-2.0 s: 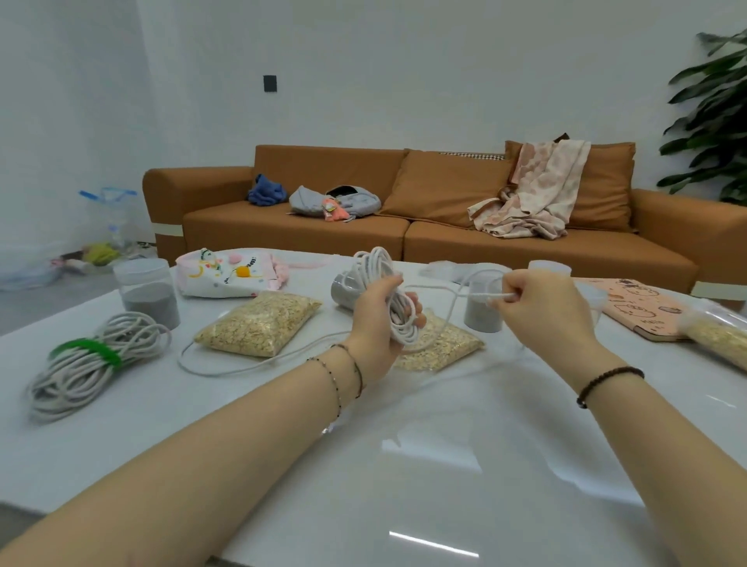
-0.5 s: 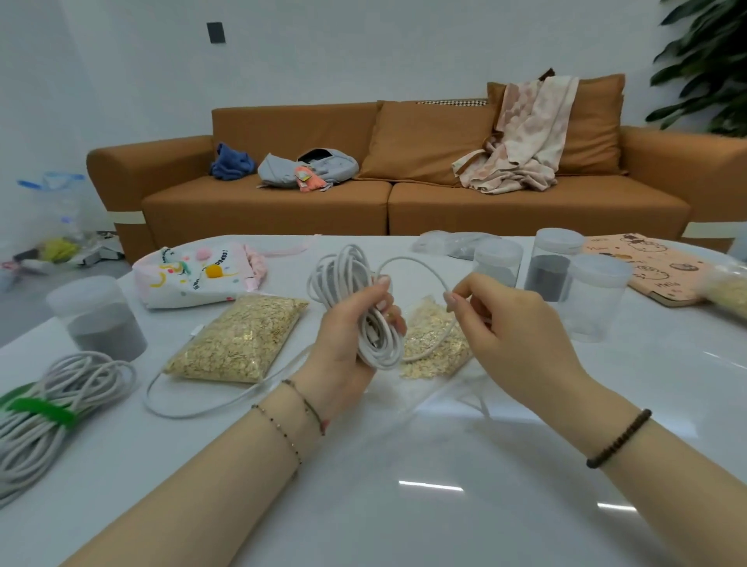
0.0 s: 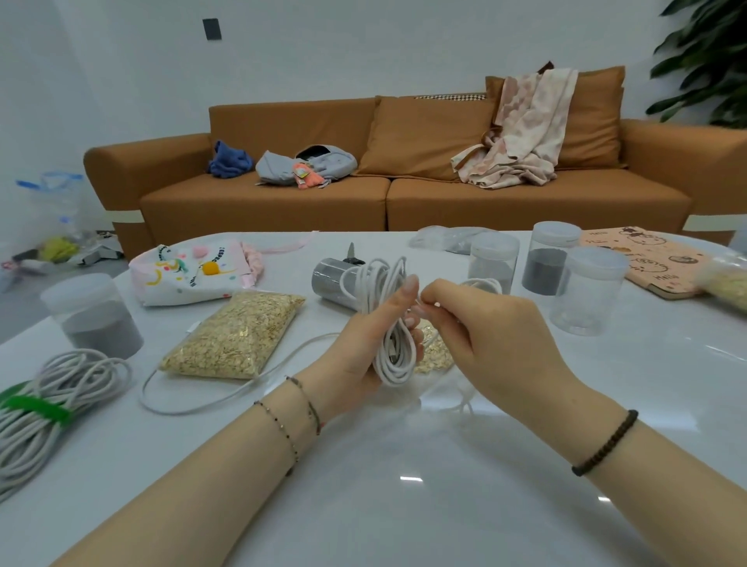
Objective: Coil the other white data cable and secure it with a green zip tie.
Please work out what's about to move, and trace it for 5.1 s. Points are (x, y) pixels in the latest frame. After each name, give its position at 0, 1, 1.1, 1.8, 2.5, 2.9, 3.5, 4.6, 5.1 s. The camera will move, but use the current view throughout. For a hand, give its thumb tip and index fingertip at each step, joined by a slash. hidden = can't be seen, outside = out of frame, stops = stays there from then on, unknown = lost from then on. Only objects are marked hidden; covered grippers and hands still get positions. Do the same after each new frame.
white data cable: (388, 321) (304, 271) (296, 275) (349, 291) (278, 260) (260, 277) (374, 310) (441, 377) (448, 388)
left hand: (417, 280)/(415, 311) (312, 251)/(325, 258) (304, 255)/(316, 259) (363, 263)/(382, 272) (297, 228)/(305, 235) (260, 239)/(273, 252) (408, 293)/(404, 304) (478, 397)/(486, 380) (475, 406)/(485, 406)
right hand: (425, 299)/(435, 314) (420, 312)/(437, 329) (430, 306)/(445, 324) (385, 342)/(416, 359) (407, 315)/(443, 332) (412, 336)/(438, 364) (423, 324)/(500, 310) (466, 264)/(499, 303) (452, 272)/(491, 307)

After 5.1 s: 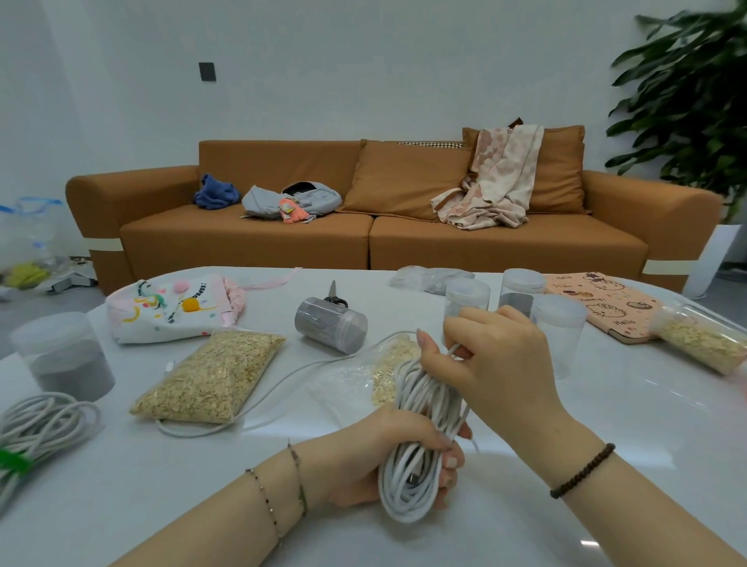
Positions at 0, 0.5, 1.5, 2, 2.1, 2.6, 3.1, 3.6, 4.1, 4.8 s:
white data cable: (420, 435) (404, 415) (271, 320) (277, 319) (247, 311) (341, 347) (308, 321) (354, 351) (357, 354) (292, 318)
left hand: (445, 455)/(457, 452) (440, 433)/(445, 430) (301, 297)/(290, 302) (305, 300)/(298, 296) (276, 294)/(266, 290) (379, 341)/(382, 330) (343, 310)/(347, 304) (393, 339)/(398, 330) (393, 340)/(392, 333) (319, 304)/(316, 311)
right hand: (425, 322)/(461, 356) (447, 308)/(476, 359) (445, 338)/(462, 335) (431, 364)/(454, 376) (441, 353)/(452, 372) (418, 354)/(422, 353) (420, 333)/(416, 360) (404, 346)/(410, 363) (400, 357)/(404, 374) (384, 391)/(407, 363)

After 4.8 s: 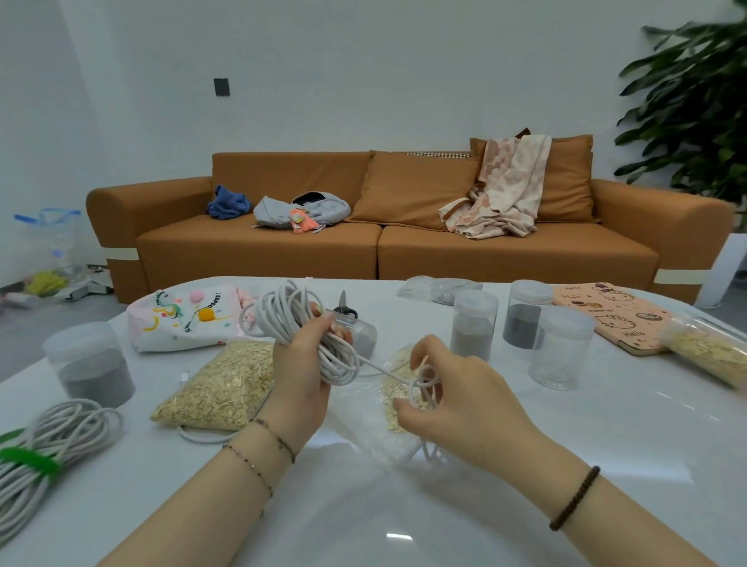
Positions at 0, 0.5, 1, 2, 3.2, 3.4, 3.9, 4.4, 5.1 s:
white data cable: (306, 330) (314, 335) (313, 335) (323, 335) (346, 354) (360, 375) (343, 334) (331, 319) (361, 343)
left hand: (332, 316)/(328, 323) (341, 324)/(340, 334) (336, 308)/(326, 319) (355, 314)/(340, 315) (379, 353)/(367, 343) (403, 378)/(384, 362) (373, 312)/(371, 315) (354, 290)/(351, 305) (391, 315)/(386, 326)
right hand: (395, 401)/(417, 374) (425, 344)/(429, 371) (382, 448)/(392, 439) (390, 415)/(378, 359) (609, 347)/(629, 362) (578, 376)/(619, 386) (423, 348)/(443, 387) (454, 367)/(473, 385) (402, 425)/(386, 418)

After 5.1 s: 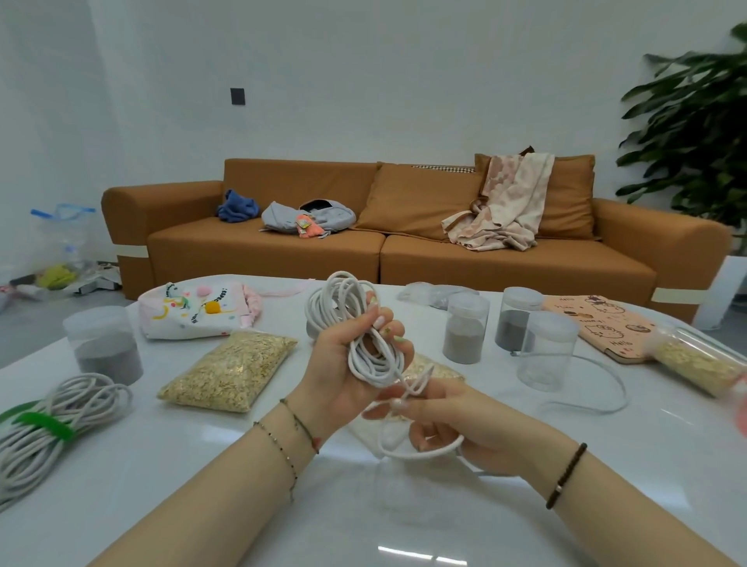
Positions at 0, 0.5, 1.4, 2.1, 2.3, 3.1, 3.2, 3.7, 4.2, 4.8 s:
white data cable: (357, 331) (344, 332) (302, 316) (403, 370) (404, 380) (401, 375) (383, 355) (297, 306) (365, 335) (358, 333)
left hand: (385, 306)/(380, 315) (384, 323)/(374, 315) (326, 308)/(319, 306) (454, 383)/(450, 373) (428, 413)/(433, 382) (444, 384)/(425, 388) (431, 352)/(415, 357) (317, 278)/(320, 295) (398, 312)/(407, 321) (389, 313)/(391, 320)
right hand: (391, 409)/(377, 403) (440, 352)/(447, 376) (393, 395)/(400, 413) (431, 358)/(432, 367) (428, 354)/(433, 363) (446, 335)/(514, 353) (451, 333)/(509, 354) (481, 298)/(517, 336) (466, 316)/(451, 307) (463, 316)/(458, 301)

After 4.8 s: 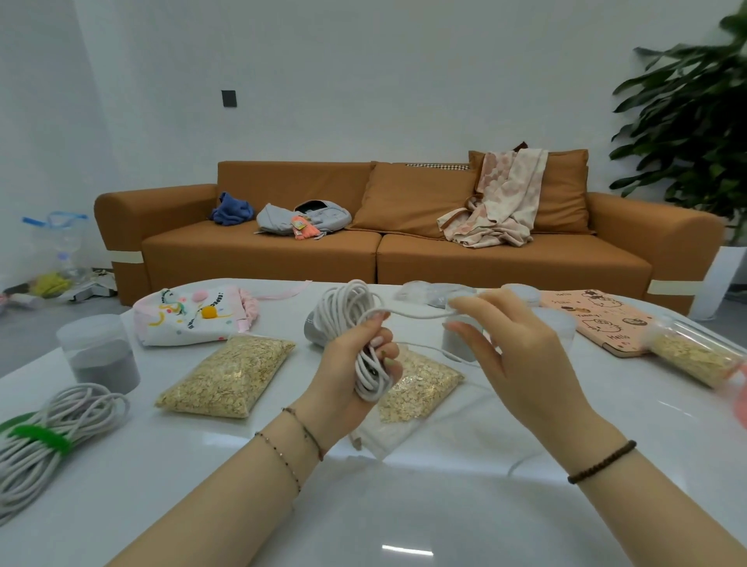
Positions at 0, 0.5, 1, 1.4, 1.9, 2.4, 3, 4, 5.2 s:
white data cable: (355, 336) (395, 365) (394, 362) (382, 354) (304, 326) (343, 331) (407, 363) (351, 332) (388, 348)
left hand: (386, 314)/(388, 322) (436, 360)/(438, 354) (427, 338)/(429, 346) (410, 332)/(423, 340) (314, 296)/(326, 323) (377, 310)/(368, 332) (445, 362)/(457, 355) (386, 316)/(371, 334) (427, 355)/(418, 357)
right hand: (460, 316)/(455, 301) (471, 309)/(467, 329) (438, 347)/(417, 331) (418, 362)/(401, 346) (409, 370)/(412, 392) (416, 352)/(418, 363) (426, 352)/(428, 349) (440, 326)/(451, 336) (429, 347)/(437, 365)

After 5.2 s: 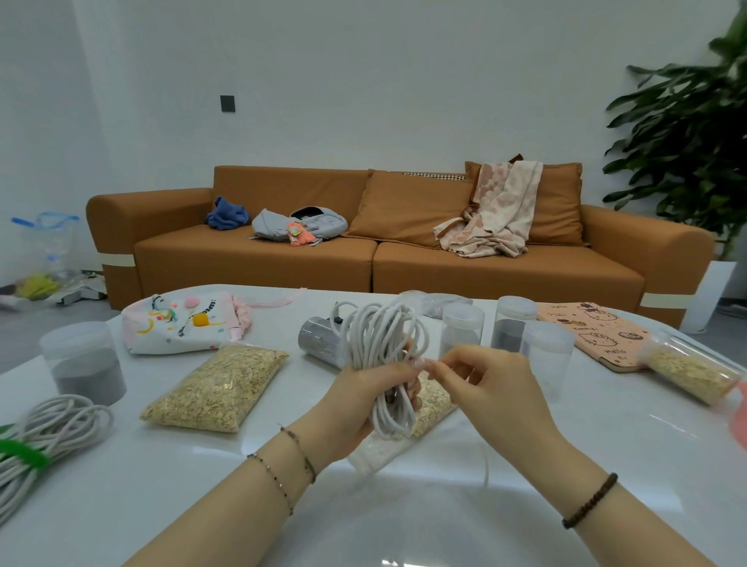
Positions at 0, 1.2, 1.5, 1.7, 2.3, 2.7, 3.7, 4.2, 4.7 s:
white data cable: (385, 362) (341, 341) (392, 366) (402, 372) (407, 387) (327, 336) (394, 371) (366, 352) (350, 342)
left hand: (426, 370)/(416, 372) (373, 334)/(368, 350) (428, 342)/(419, 377) (442, 357)/(442, 382) (429, 404)/(431, 399) (353, 328)/(352, 332) (434, 395)/(429, 390) (405, 354)/(397, 359) (381, 333)/(383, 343)
right hand: (428, 362)/(435, 380) (414, 372)/(410, 380) (425, 359)/(419, 371) (430, 360)/(432, 375) (421, 369)/(469, 386) (447, 342)/(447, 356) (442, 344)/(439, 359) (429, 363)/(430, 364) (417, 386)/(417, 392)

